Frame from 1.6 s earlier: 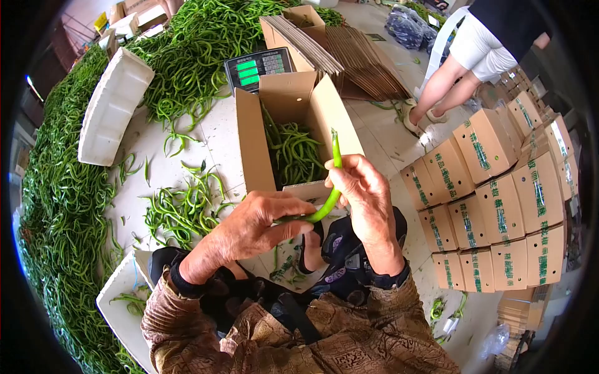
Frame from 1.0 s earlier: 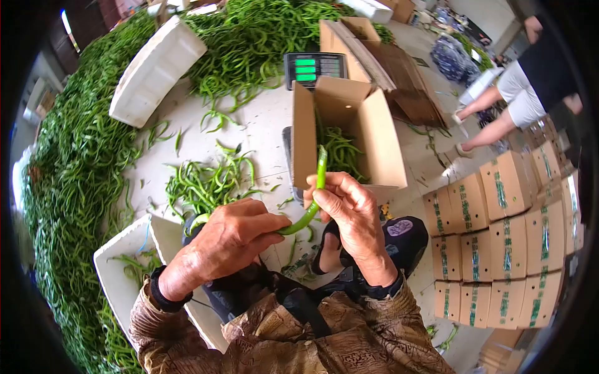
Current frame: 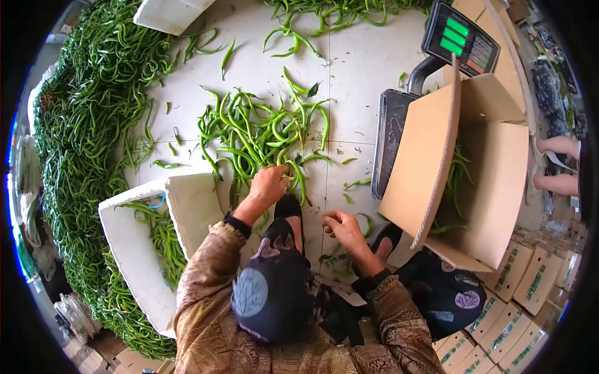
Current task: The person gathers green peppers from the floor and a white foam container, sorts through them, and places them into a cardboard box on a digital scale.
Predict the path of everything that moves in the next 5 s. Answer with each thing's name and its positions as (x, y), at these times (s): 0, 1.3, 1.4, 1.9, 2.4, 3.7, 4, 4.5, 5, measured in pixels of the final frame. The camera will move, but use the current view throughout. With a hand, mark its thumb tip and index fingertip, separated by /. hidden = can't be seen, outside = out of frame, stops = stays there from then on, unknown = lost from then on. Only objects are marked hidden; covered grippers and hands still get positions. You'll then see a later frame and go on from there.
bunch of green peppers: hidden (326, 167) (328, 166) (341, 164) (354, 170) (341, 166) (347, 171) (344, 166) (350, 150)
bunch of green peppers: hidden hidden hidden hidden hidden hidden (226, 114) (239, 115) (272, 142)
left hand: (284, 179)/(286, 170) (293, 145)/(290, 138) (290, 144)/(286, 142) (316, 168)/(318, 165) (312, 157)/(308, 150) (281, 156)/(275, 143) (237, 124)/(228, 118) (241, 123)/(239, 115) (265, 138)/(277, 131)
right hand: (326, 218)/(325, 218) (323, 175)/(325, 174) (324, 172)/(328, 172) (336, 168)/(334, 169) (347, 167)/(352, 170) (334, 168)/(337, 166) (340, 172)/(346, 169) (336, 169)/(341, 166) (342, 159)/(345, 151)

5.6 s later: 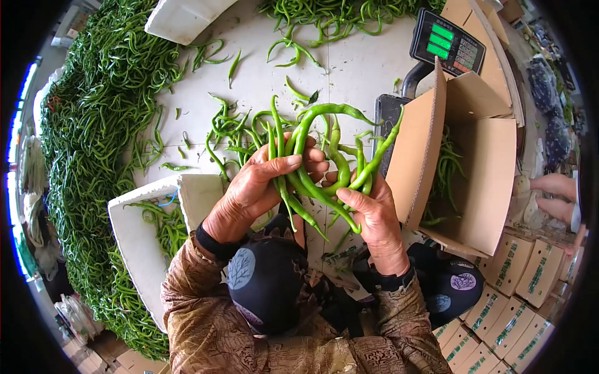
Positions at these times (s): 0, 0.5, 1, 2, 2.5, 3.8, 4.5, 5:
bunch of green peppers: (365, 173) (394, 204) (471, 268) (500, 271) (503, 282) (501, 288) (485, 262) (487, 263)
bunch of green peppers: (295, 164) (302, 192) (344, 256) hidden hidden hidden hidden hidden
left hand: (298, 158)/(308, 139) (340, 200)/(360, 146) (410, 236)/(423, 166) (496, 280)/(496, 256) (507, 235)/(508, 217) (464, 299)/(476, 281) (485, 279)/(485, 269) (487, 273)/(491, 262)
right hand: (342, 192)/(342, 165) (350, 239)/(378, 195) (444, 311)/(482, 254) (474, 290)/(501, 256) (496, 288)/(504, 259) (507, 294)/(512, 275) (493, 281)/(493, 269) (480, 298)/(483, 283)

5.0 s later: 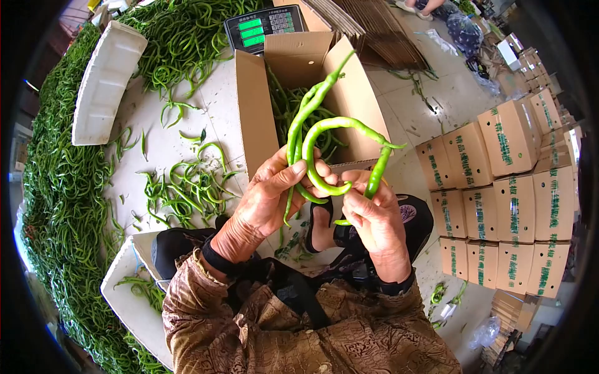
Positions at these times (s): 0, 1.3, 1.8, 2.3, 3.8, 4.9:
bunch of green peppers: (309, 154) (307, 149) (316, 151) (325, 163) (391, 133) hidden
left hand: (302, 161)/(318, 151) (313, 154)/(323, 141) (324, 155)/(335, 134) (335, 176)/(347, 149) (306, 123)/(304, 102) (140, 270)/(139, 262)
right hand: (351, 193)/(345, 178) (319, 191)/(328, 183) (327, 194)/(326, 187) (319, 204)/(321, 192) (392, 123)/(381, 119) (222, 212)/(223, 214)

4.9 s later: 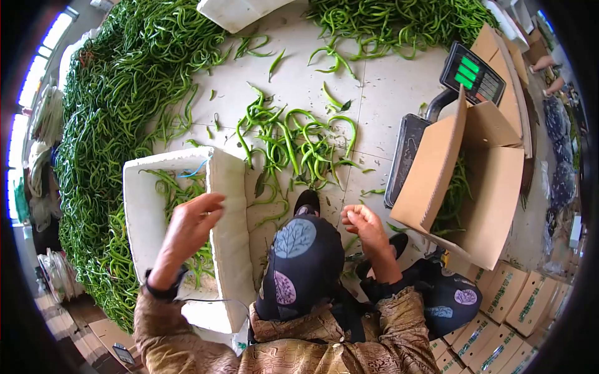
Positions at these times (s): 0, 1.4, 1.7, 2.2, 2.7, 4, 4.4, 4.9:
bunch of green peppers: hidden (363, 164) (363, 166) (372, 169) (360, 167) (350, 167) (369, 163) (365, 174)
left hand: (219, 211)/(222, 199) (289, 127)/(281, 118) (300, 126)/(294, 125) (310, 163)/(305, 157) (325, 166)/(330, 169) (339, 187)/(348, 177) (309, 158)/(304, 153) (311, 166)/(306, 164)
right hand: (350, 211)/(345, 210) (353, 163)/(348, 168) (350, 164)/(345, 166) (373, 168)/(369, 170) (353, 169)/(352, 169) (347, 170)/(346, 171) (370, 166)/(366, 162) (358, 175)/(361, 169)

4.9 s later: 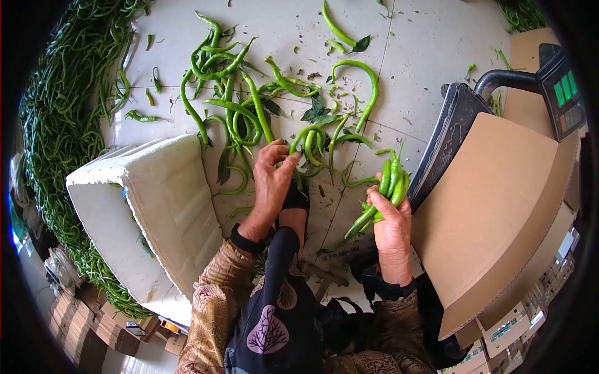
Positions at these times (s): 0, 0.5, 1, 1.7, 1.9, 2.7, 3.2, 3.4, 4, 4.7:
bunch of green peppers: (387, 192) (385, 195) (385, 195) (384, 182) (378, 180) (377, 184) (396, 239) (412, 290) outside (393, 373)
long green pepper: (310, 147) (312, 137) (309, 159) (345, 189) (352, 207) (351, 226) hidden hidden hidden hidden
left hand: (296, 156)/(288, 150) (315, 151)/(306, 143) (309, 158)/(308, 154) (343, 189)/(340, 200) (351, 200)/(345, 210) (345, 190)/(345, 181) (114, 284)/(102, 263) (141, 332)/(129, 315) outside outside/(404, 347)
right hand: (375, 195)/(381, 177) (376, 194)/(382, 182) (379, 196)/(384, 182) (370, 188)/(377, 171) (365, 192)/(372, 170) (364, 195)/(366, 172) (406, 253)/(393, 215) (418, 311)/(403, 276) outside outside

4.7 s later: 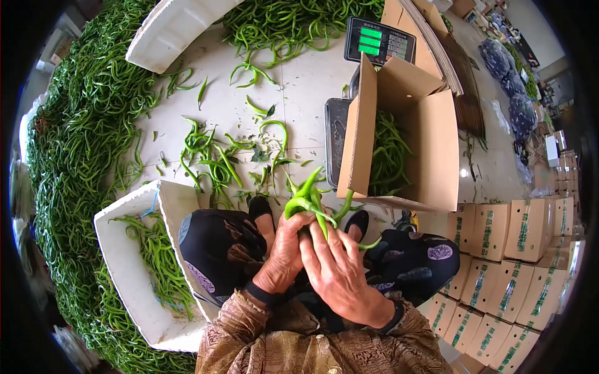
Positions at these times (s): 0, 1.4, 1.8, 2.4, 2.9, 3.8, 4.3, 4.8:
bunch of green peppers: (311, 204) (308, 233) (351, 216) (365, 230) (387, 241) (453, 211) (459, 120) hidden
left hand: (308, 212)/(317, 198) (332, 225)/(336, 210) (377, 217)/(374, 202) (395, 225)/(395, 217) (401, 249)/(395, 241) (428, 224)/(425, 208) (235, 145)/(240, 131) (139, 232)/(138, 222)
right hand: (315, 260)/(309, 236) (337, 262)/(328, 251) (396, 256)/(391, 230) (368, 257)/(372, 230) (383, 254)/(382, 233) (456, 226)/(441, 208) (461, 120)/(449, 110) (426, 213)/(408, 206)

